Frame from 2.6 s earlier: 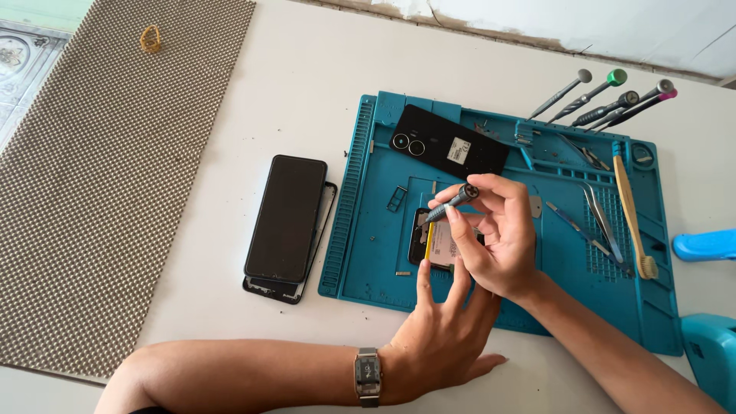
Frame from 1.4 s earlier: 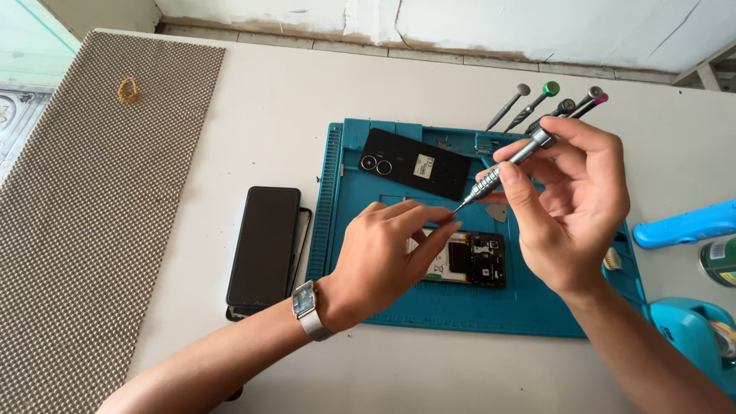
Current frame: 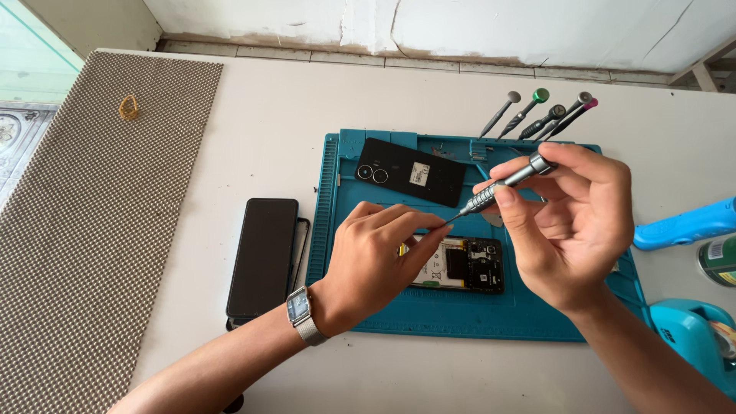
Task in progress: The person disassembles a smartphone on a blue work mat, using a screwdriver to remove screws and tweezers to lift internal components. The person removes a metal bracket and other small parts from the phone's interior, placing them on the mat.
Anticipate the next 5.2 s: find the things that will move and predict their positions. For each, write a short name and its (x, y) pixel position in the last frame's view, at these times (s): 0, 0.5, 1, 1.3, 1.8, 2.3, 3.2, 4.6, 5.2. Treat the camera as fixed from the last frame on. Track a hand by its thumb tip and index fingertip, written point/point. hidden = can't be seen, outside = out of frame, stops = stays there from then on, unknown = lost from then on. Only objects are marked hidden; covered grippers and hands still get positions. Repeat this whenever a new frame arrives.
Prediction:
silver-gray precision screwdriver: (499, 190) (495, 192) (422, 206) (402, 222) (393, 232) (394, 231) (398, 228) (491, 180) (479, 187)
left hand: (446, 237)/(437, 229) (447, 234)/(436, 225) (470, 379)/(446, 293) (461, 373)/(436, 287) (464, 372)/(434, 292) (463, 376)/(436, 297) (462, 377)/(436, 300) (446, 246)/(436, 221) (383, 256)/(361, 254)
right hand: (503, 188)/(547, 155) (500, 187)/(540, 152) (426, 206)/(441, 175) (404, 225)/(412, 193) (403, 244)/(401, 221) (404, 240)/(403, 230) (398, 243)/(408, 220) (501, 180)/(527, 143) (490, 182)/(513, 148)

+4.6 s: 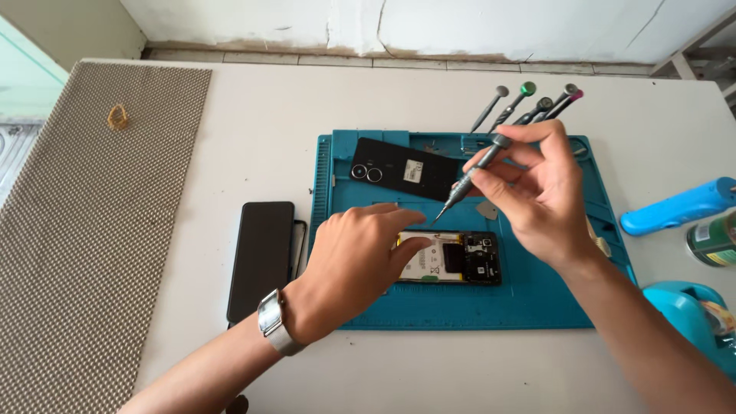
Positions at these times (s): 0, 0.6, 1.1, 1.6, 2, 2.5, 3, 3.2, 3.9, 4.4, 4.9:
silver-gray precision screwdriver: (471, 177) (460, 184) (458, 185) (466, 182) (468, 179) (457, 177) (405, 205) (404, 205) (401, 209) (400, 214) (396, 214)
left hand: (429, 245)/(419, 220) (371, 257)/(349, 256) (426, 241)/(417, 227) (426, 235)/(418, 232) (425, 231)/(419, 227) (422, 250)/(393, 211) (408, 366)/(377, 288) (410, 365)/(377, 291) outside/(427, 400) (463, 375)/(451, 323) (462, 387)/(447, 315)
right hand: (481, 177)/(504, 139) (470, 179)/(491, 145) (465, 185)/(487, 149) (470, 186)/(493, 148) (474, 185)/(500, 151) (462, 180)/(487, 146) (405, 213)/(408, 182) (405, 213)/(407, 184) (404, 218)/(406, 200) (402, 234)/(401, 207) (417, 233)/(397, 207)

